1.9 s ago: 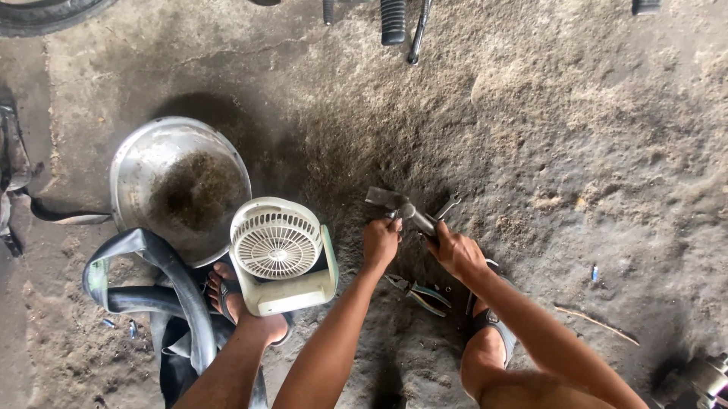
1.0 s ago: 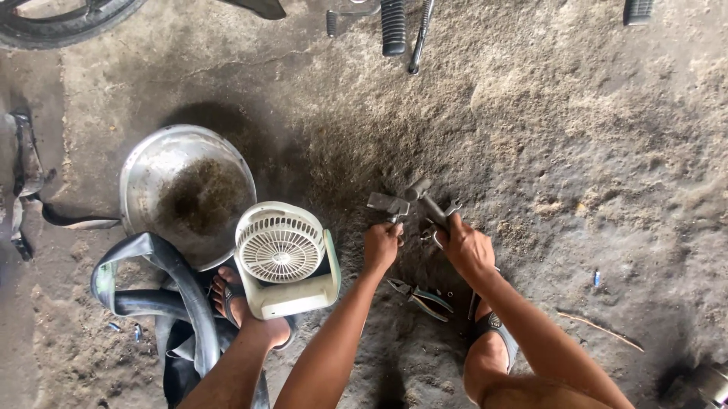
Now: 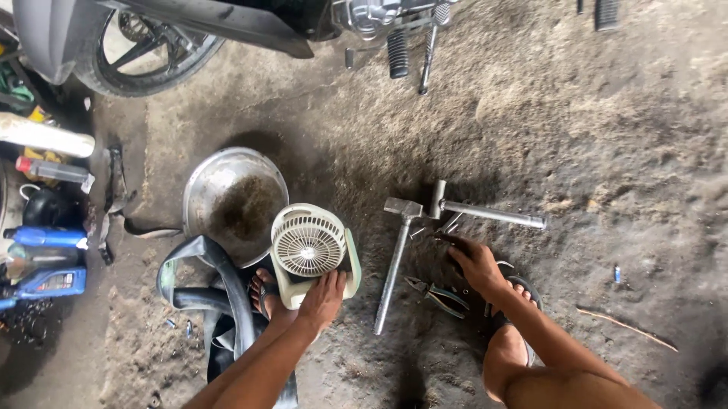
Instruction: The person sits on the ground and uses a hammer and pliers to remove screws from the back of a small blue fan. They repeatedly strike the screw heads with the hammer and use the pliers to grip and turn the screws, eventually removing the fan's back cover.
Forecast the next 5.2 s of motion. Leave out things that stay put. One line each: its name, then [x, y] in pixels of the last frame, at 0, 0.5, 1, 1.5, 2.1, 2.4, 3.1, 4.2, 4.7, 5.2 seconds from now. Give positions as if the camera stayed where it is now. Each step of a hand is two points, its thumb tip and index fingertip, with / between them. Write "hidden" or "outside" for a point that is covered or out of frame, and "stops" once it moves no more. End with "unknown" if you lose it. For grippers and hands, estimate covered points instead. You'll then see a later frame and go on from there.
small blue, green and white fan: [313, 257] [325, 280] [296, 379] [308, 362] [309, 368] [306, 374] [331, 328] [312, 334] [299, 352] [314, 325]
thin metal screwdriver bit: [439, 236] [424, 270] [369, 399] [386, 341] [360, 359] [348, 361] [352, 349] [357, 319] [347, 307] [351, 260]
left hand: [337, 293]/[342, 270] [358, 288]/[339, 264] [325, 377]/[307, 335] [318, 361]/[304, 301] [335, 367]/[311, 323] [331, 369]/[304, 330] [328, 331]/[321, 286] [327, 341]/[311, 285] [330, 348]/[305, 301] [331, 306]/[313, 284]
right hand: [446, 251]/[446, 246] [476, 245]/[482, 229] [394, 407]/[383, 396] [420, 361]/[429, 373] [394, 384]/[399, 384] [382, 391]/[384, 385] [389, 385]/[390, 391] [378, 353]/[388, 355] [371, 342]/[373, 324] [360, 271]/[366, 260]

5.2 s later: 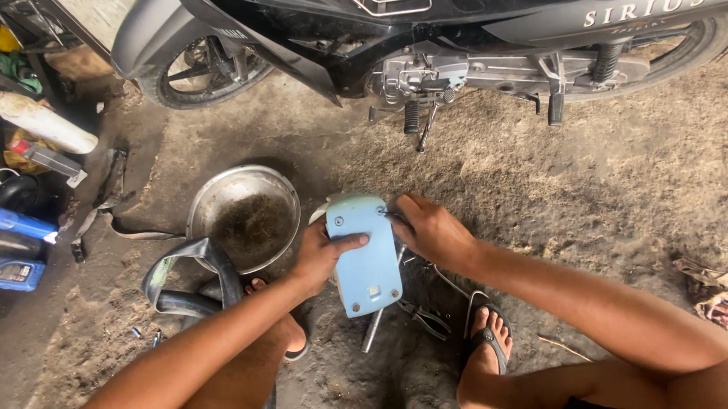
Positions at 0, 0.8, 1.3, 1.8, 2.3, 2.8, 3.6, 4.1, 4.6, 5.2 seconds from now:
small blue, green and white fan: [362, 250] [347, 251] [349, 242] [342, 230] [342, 225] [347, 219] [349, 220] [350, 221] [350, 220] [349, 207]
pliers: [424, 318] [431, 318] [448, 274] [446, 310] [421, 318] [422, 315] [424, 316] [421, 316] [422, 316] [422, 304]
thin metal screwdriver bit: [388, 214] [373, 221] [369, 231] [381, 242] [379, 249] [388, 250] [387, 251] [388, 251] [388, 255] [389, 248]
left hand: [372, 243]/[355, 234] [349, 245]/[338, 222] [351, 236]/[347, 226] [353, 231]/[347, 219] [354, 233]/[348, 220] [358, 231]/[352, 216] [361, 234]/[354, 219] [364, 235]/[354, 220] [368, 237]/[360, 221] [371, 231]/[360, 209]
right hand: [393, 221]/[398, 214] [440, 346]/[449, 316] [450, 281]/[447, 275] [445, 318]/[440, 323] [430, 329]/[427, 339] [428, 318]/[426, 330] [426, 319]/[426, 339] [427, 318]/[420, 333] [428, 319]/[422, 338] [426, 313]/[431, 343]

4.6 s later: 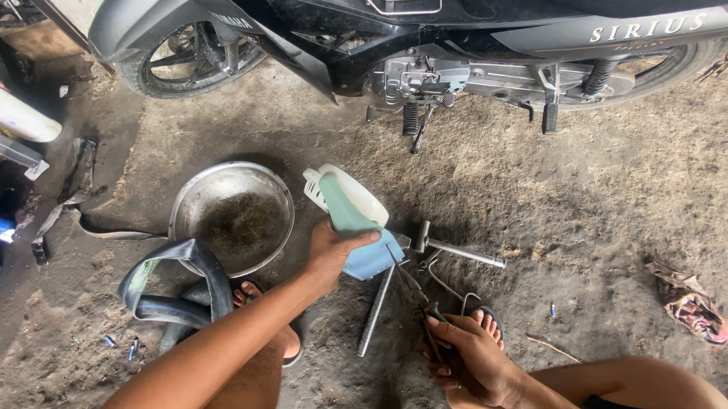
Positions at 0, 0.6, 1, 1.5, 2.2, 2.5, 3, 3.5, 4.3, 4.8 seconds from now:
small blue, green and white fan: [355, 222] [358, 208] [366, 206] [371, 207] [358, 220] [354, 224] [348, 229] [332, 252] [343, 256] [348, 227]
pliers: [430, 317] [448, 307] [476, 309] [474, 314] [442, 311] [435, 317] [435, 315] [434, 297] [444, 276] [440, 325]
thin metal screwdriver bit: [392, 257] [399, 250] [410, 244] [413, 246] [398, 256] [396, 262] [395, 266] [390, 267] [377, 254] [384, 243]
left hand: [376, 239]/[364, 222] [381, 233]/[367, 210] [383, 226]/[370, 204] [392, 227]/[379, 205] [387, 242]/[374, 223] [387, 246]/[374, 229] [385, 247]/[368, 236] [378, 245]/[350, 245] [358, 233]/[352, 234] [380, 220]/[352, 220]
right hand: [435, 320]/[431, 339] [438, 314]/[445, 344] [443, 312]/[463, 339] [445, 317]/[457, 342] [436, 326]/[437, 341] [430, 334]/[432, 345] [437, 330]/[450, 334] [466, 339]/[457, 309] [469, 293]/[469, 268] [405, 235]/[398, 250]

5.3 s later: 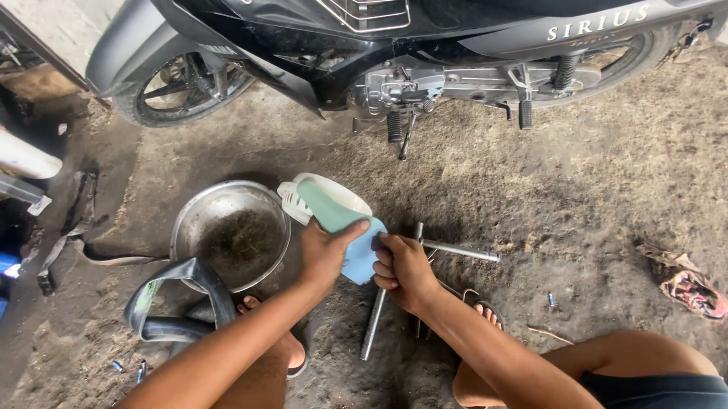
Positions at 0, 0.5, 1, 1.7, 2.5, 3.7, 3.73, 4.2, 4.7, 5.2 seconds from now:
thin metal screwdriver bit: [379, 242] [382, 240] [382, 240] [384, 238] hidden hidden hidden hidden [391, 221] [388, 227]
left hand: [376, 221]/[347, 217] [381, 226]/[350, 218] [386, 227]/[353, 223] [377, 224]/[346, 216] [387, 230]/[352, 224] [389, 231]/[353, 224] [389, 231]/[353, 224] [386, 226]/[352, 225] [375, 214]/[346, 219] [380, 223]/[353, 223]
right hand: [381, 236]/[381, 249] [381, 241]/[392, 245] [382, 247]/[389, 249] [390, 235]/[382, 240] [387, 248]/[392, 254] [385, 250]/[396, 253] [385, 253]/[396, 252] [383, 248]/[392, 248] [394, 229]/[376, 219] [391, 238]/[375, 221]

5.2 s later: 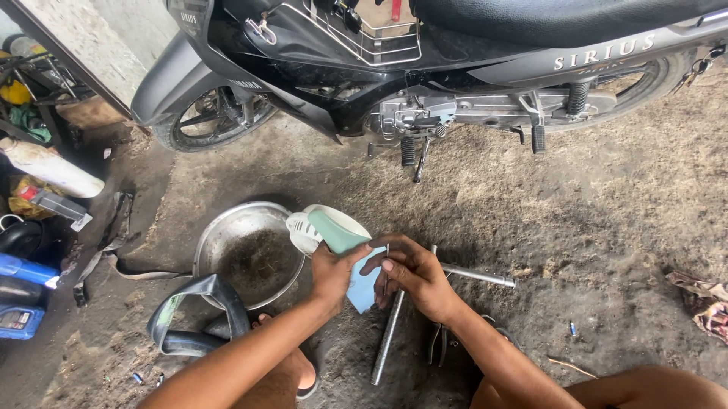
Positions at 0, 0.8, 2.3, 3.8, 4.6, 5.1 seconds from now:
thin metal screwdriver bit: [386, 249] [385, 248] [386, 244] [419, 231] [404, 251] [404, 247]
left hand: [380, 245]/[356, 244] [382, 248]/[360, 250] [384, 248]/[360, 251] [315, 212]/[320, 219] [334, 220]/[322, 225] [332, 216]/[320, 225]
right hand: [388, 260]/[373, 243] [389, 256]/[383, 247] [389, 252]/[386, 242] [419, 234]/[419, 231] [402, 254]/[406, 256] [403, 251]/[405, 254]

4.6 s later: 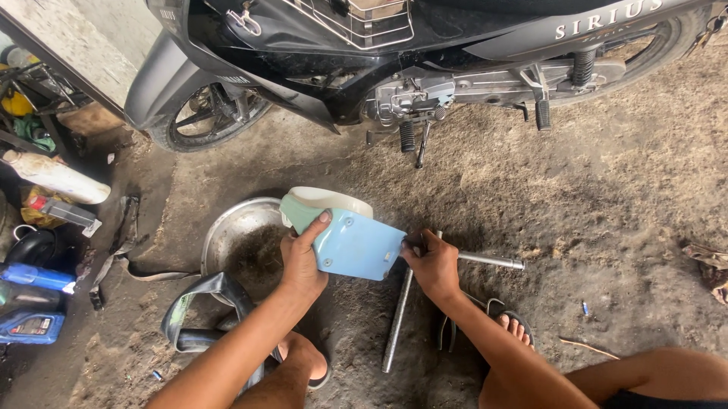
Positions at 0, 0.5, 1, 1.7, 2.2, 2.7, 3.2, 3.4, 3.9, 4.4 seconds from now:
small blue, green and white fan: [344, 234] [343, 232] [344, 232] [343, 230] [332, 223] stops
thin metal screwdriver bit: [406, 242] [406, 238] [408, 238] [397, 247] [389, 254] stops
left hand: [330, 215]/[319, 221] [327, 211]/[316, 220] [327, 212]/[318, 220] [309, 208]/[309, 217] [302, 207]/[299, 212] [316, 211]/[304, 218] [314, 213]/[303, 218] [318, 214]/[306, 219] [321, 212]/[309, 214] [315, 207]/[303, 212]
right hand: [404, 245]/[409, 246] [405, 242]/[408, 245] [406, 239]/[412, 244] [422, 233]/[427, 243] [392, 251]/[392, 250] stops

